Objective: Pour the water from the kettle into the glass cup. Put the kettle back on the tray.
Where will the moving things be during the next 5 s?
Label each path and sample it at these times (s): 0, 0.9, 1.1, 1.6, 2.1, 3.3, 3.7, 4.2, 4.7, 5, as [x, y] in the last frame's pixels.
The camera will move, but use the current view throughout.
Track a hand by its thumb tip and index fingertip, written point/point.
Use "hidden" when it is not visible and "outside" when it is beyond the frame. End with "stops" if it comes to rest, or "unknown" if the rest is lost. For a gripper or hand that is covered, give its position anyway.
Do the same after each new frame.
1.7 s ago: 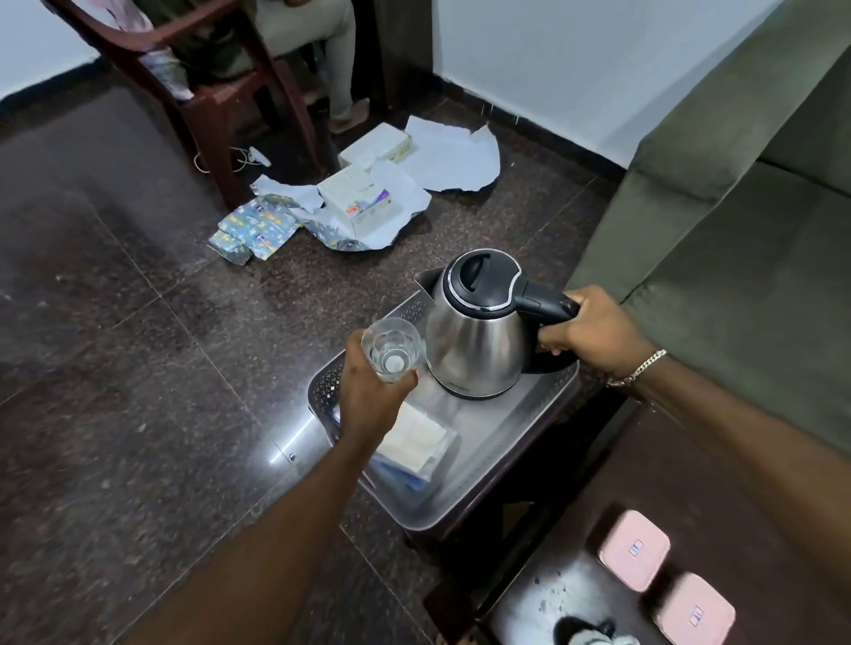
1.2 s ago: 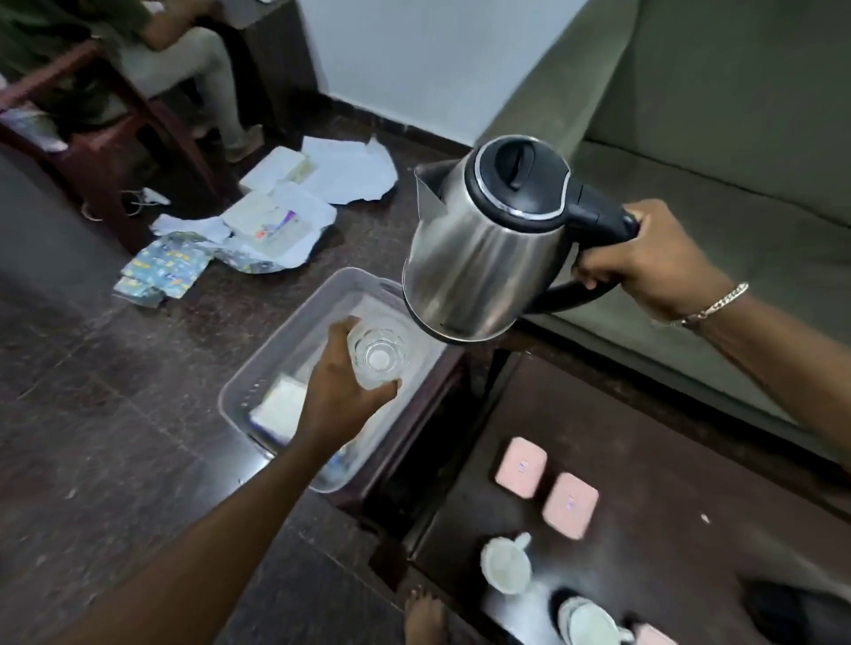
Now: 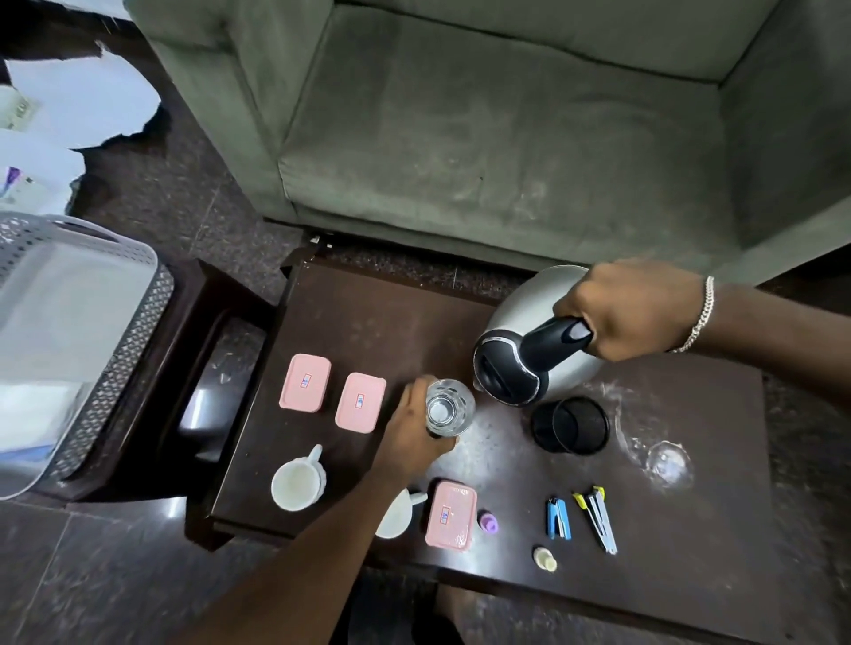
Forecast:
steel kettle with black handle: [535, 335] [547, 351] [545, 348] [559, 324] [563, 327] [531, 359] [535, 345] [399, 239] outside outside
left hand: [453, 443]/[439, 386] [466, 444]/[437, 390] [466, 444]/[436, 389] [466, 444]/[439, 389] [465, 444]/[437, 389] [470, 444]/[437, 390] [474, 442]/[414, 359] [402, 342]/[330, 228] outside outside
right hand: [593, 333]/[594, 322] [560, 359]/[579, 352] [566, 352]/[586, 348] [610, 320]/[620, 315] [604, 323]/[623, 317] [585, 350]/[593, 340] [597, 338]/[618, 330] [505, 240]/[514, 223] outside outside

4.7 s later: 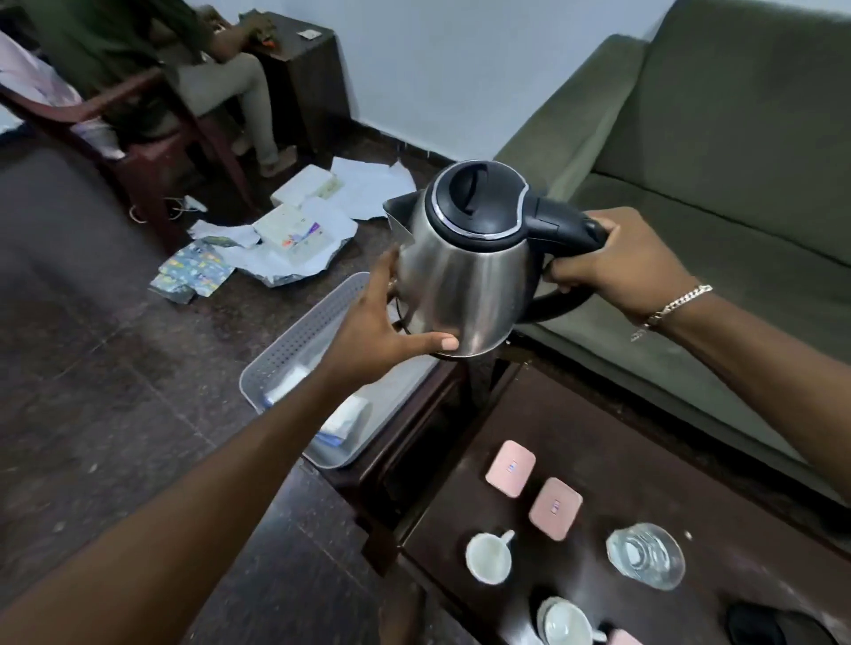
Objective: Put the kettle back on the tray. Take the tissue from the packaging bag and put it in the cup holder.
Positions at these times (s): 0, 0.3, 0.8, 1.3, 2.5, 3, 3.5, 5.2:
steel kettle with black handle: [468, 262] [375, 280] [370, 322] [378, 329] stops
clear zip bag with blue seal: [335, 418] [335, 418] [335, 418] [335, 418] [309, 388] [337, 394] [532, 407] [836, 532]
white tissue: hidden hidden hidden hidden hidden [331, 387] [548, 372] [763, 466]
left hand: [456, 340]/[405, 247] [372, 341]/[335, 273] [365, 367]/[329, 314] [370, 371]/[337, 319] [295, 342]/[304, 370] [315, 391]/[307, 373] [469, 412]/[499, 377] [813, 585]/outside
right hand: [550, 277]/[559, 269] [431, 281]/[433, 272] [410, 321]/[405, 307] [415, 328]/[414, 319] [316, 402]/[320, 394] [348, 393]/[349, 364] [581, 429]/[547, 391] [771, 526]/[766, 496]

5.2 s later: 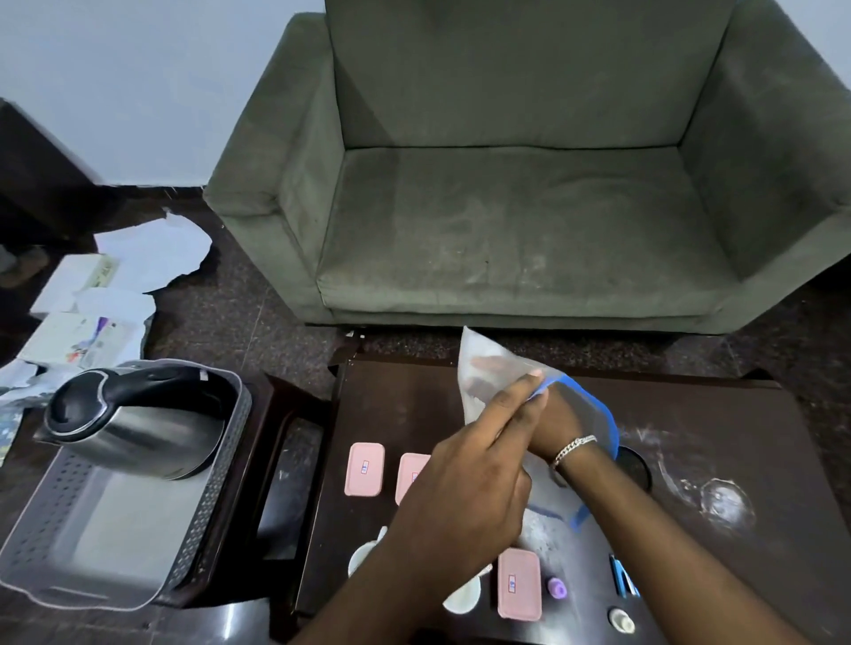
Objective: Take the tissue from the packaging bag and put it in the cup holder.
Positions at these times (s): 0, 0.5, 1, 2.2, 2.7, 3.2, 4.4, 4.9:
clear zip bag with blue seal: [532, 406] [528, 353] [512, 382] [545, 435] [556, 437] [550, 406] [523, 387] [525, 417]
white tissue: [489, 372] [519, 376] [558, 382] [651, 468] [627, 473] stops
left hand: [510, 470]/[549, 394] [478, 405]/[495, 339] [473, 395]/[484, 333] [517, 432]/[528, 374] [533, 435]/[533, 382] [523, 376]/[477, 330] [483, 393]/[481, 350] [475, 377]/[443, 369]
right hand: [518, 417]/[514, 390] [493, 395]/[485, 387] [581, 364]/[574, 353] [675, 472]/[666, 462] [649, 441]/[681, 413] [591, 432]/[583, 424] [559, 404]/[564, 348] [558, 400]/[581, 413]

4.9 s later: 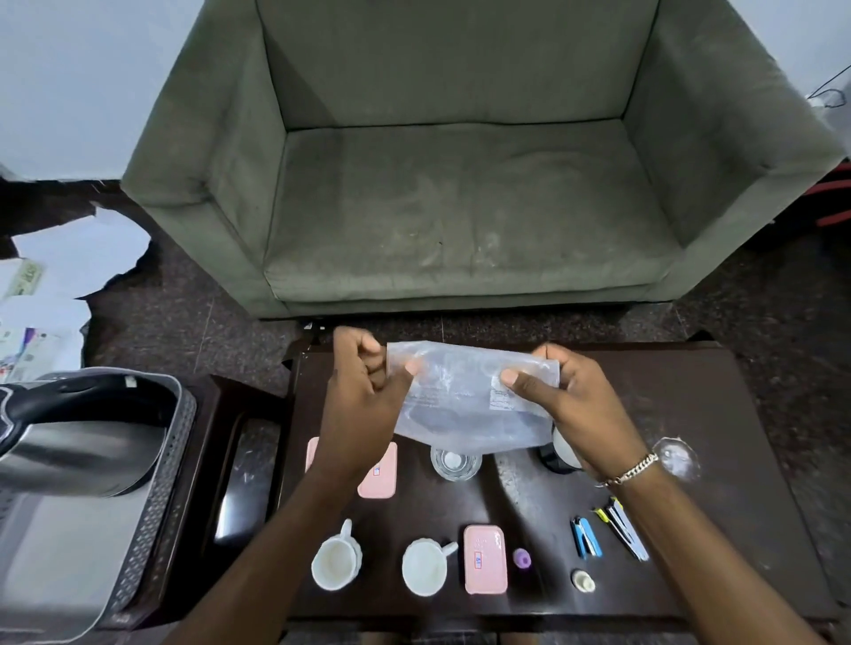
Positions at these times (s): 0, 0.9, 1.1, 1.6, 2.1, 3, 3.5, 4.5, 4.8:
clear zip bag with blue seal: [471, 396] [458, 400] [452, 399] [412, 403] [231, 456] [29, 572] [32, 586] [60, 564] [21, 566]
left hand: [417, 360]/[383, 354] [432, 410]/[443, 381] [431, 426]/[436, 364] [391, 441]/[374, 353] [200, 495]/[199, 438] outside/[16, 551] [43, 607]/[60, 557] [69, 602]/[61, 540] [53, 586]/[44, 534]
right hand: [503, 376]/[528, 388] [487, 420]/[475, 388] [482, 413]/[468, 365] [449, 434]/[440, 347] [286, 483]/[275, 401] [100, 587]/[99, 579] [47, 589]/[48, 586] [83, 585]/[92, 574] [69, 581]/[59, 573]

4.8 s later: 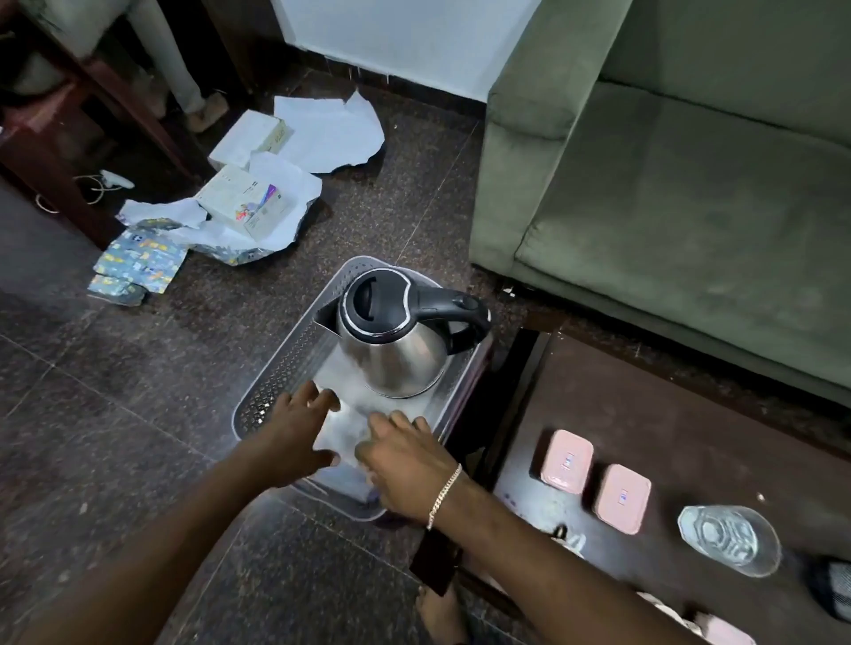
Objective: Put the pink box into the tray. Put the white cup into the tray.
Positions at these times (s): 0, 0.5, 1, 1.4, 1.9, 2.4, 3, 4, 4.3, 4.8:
clear zip bag with blue seal: [342, 436] [368, 460] stops
small pink box: [566, 461] [566, 461] [577, 465] [576, 467] [556, 465] [361, 450] [340, 452] stops
small pink box: [622, 499] [622, 498] [622, 496] [615, 495] [608, 480] [445, 448] [376, 462] [376, 469] stops
white cup: [568, 539] [568, 539] [568, 539] [568, 539] [568, 539] [568, 539] [568, 539] [568, 539] [568, 539] [574, 569]
white cup: [669, 612] [669, 612] [669, 612] [669, 612] [669, 612] [669, 612] [669, 612] [669, 612] [664, 618] [655, 629]
left hand: [341, 459]/[340, 406] [506, 482]/[506, 425] [568, 502]/[586, 425] [566, 494]/[588, 426] [543, 489]/[568, 420] [338, 491]/[380, 408] [317, 485]/[358, 415] [364, 474]/[389, 402] [506, 547]/[519, 467] [564, 622]/[598, 565]
right hand: [379, 473]/[370, 460] [594, 477]/[593, 447] [624, 540]/[640, 462] [618, 538]/[636, 463] [611, 527]/[630, 445] [435, 495]/[460, 403] [369, 504]/[398, 443] [416, 512]/[435, 441] [573, 579]/[585, 510] outside/[668, 599]

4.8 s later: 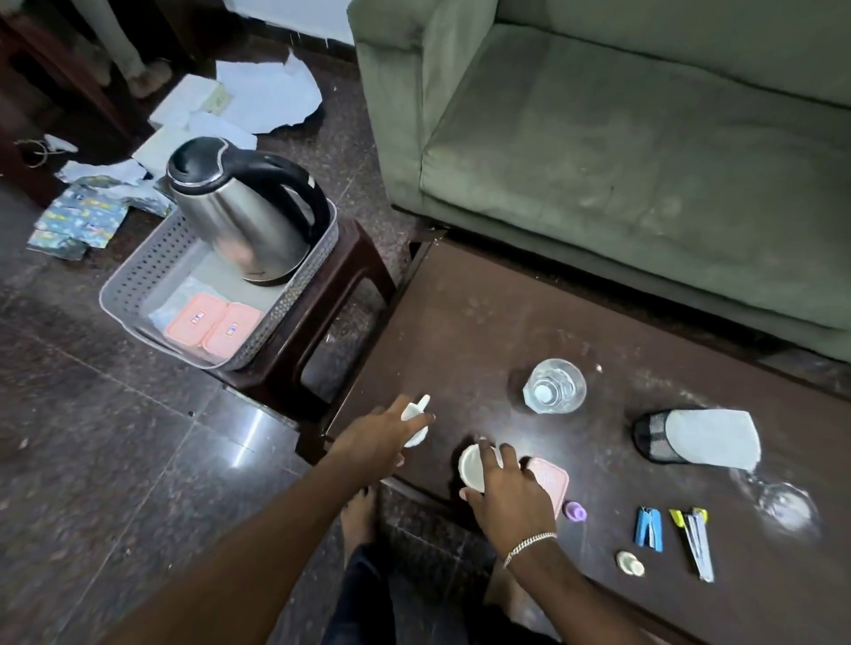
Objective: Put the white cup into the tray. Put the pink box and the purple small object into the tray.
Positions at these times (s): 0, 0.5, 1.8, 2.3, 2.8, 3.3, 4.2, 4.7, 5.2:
small pink box: [549, 483] [549, 483] [549, 483] [549, 483] [549, 483] [545, 488] [538, 498] [342, 357] [147, 291]
white cup: [414, 424] [395, 405] [194, 254] [199, 241] [189, 238] stops
white cup: [477, 467] [456, 442] [251, 293] stops
small purple object: [574, 511] [574, 511] [574, 511] [574, 511] [574, 511] [574, 511] [572, 518] [410, 373] [225, 314]
left hand: [395, 462]/[430, 415] [384, 420]/[410, 389] [189, 272]/[200, 229] [191, 263]/[197, 222] [209, 279]/[203, 258] [429, 403]/[441, 340] [519, 529]/[555, 464] [331, 392]/[365, 312] [133, 320]/[174, 260]
right hand: [460, 488]/[484, 436] [447, 459]/[456, 412] [259, 312]/[247, 270] [261, 303]/[246, 268] [271, 311]/[261, 262] [451, 414]/[464, 358] [575, 526]/[568, 509] [414, 381]/[408, 374] [220, 311]/[223, 307]

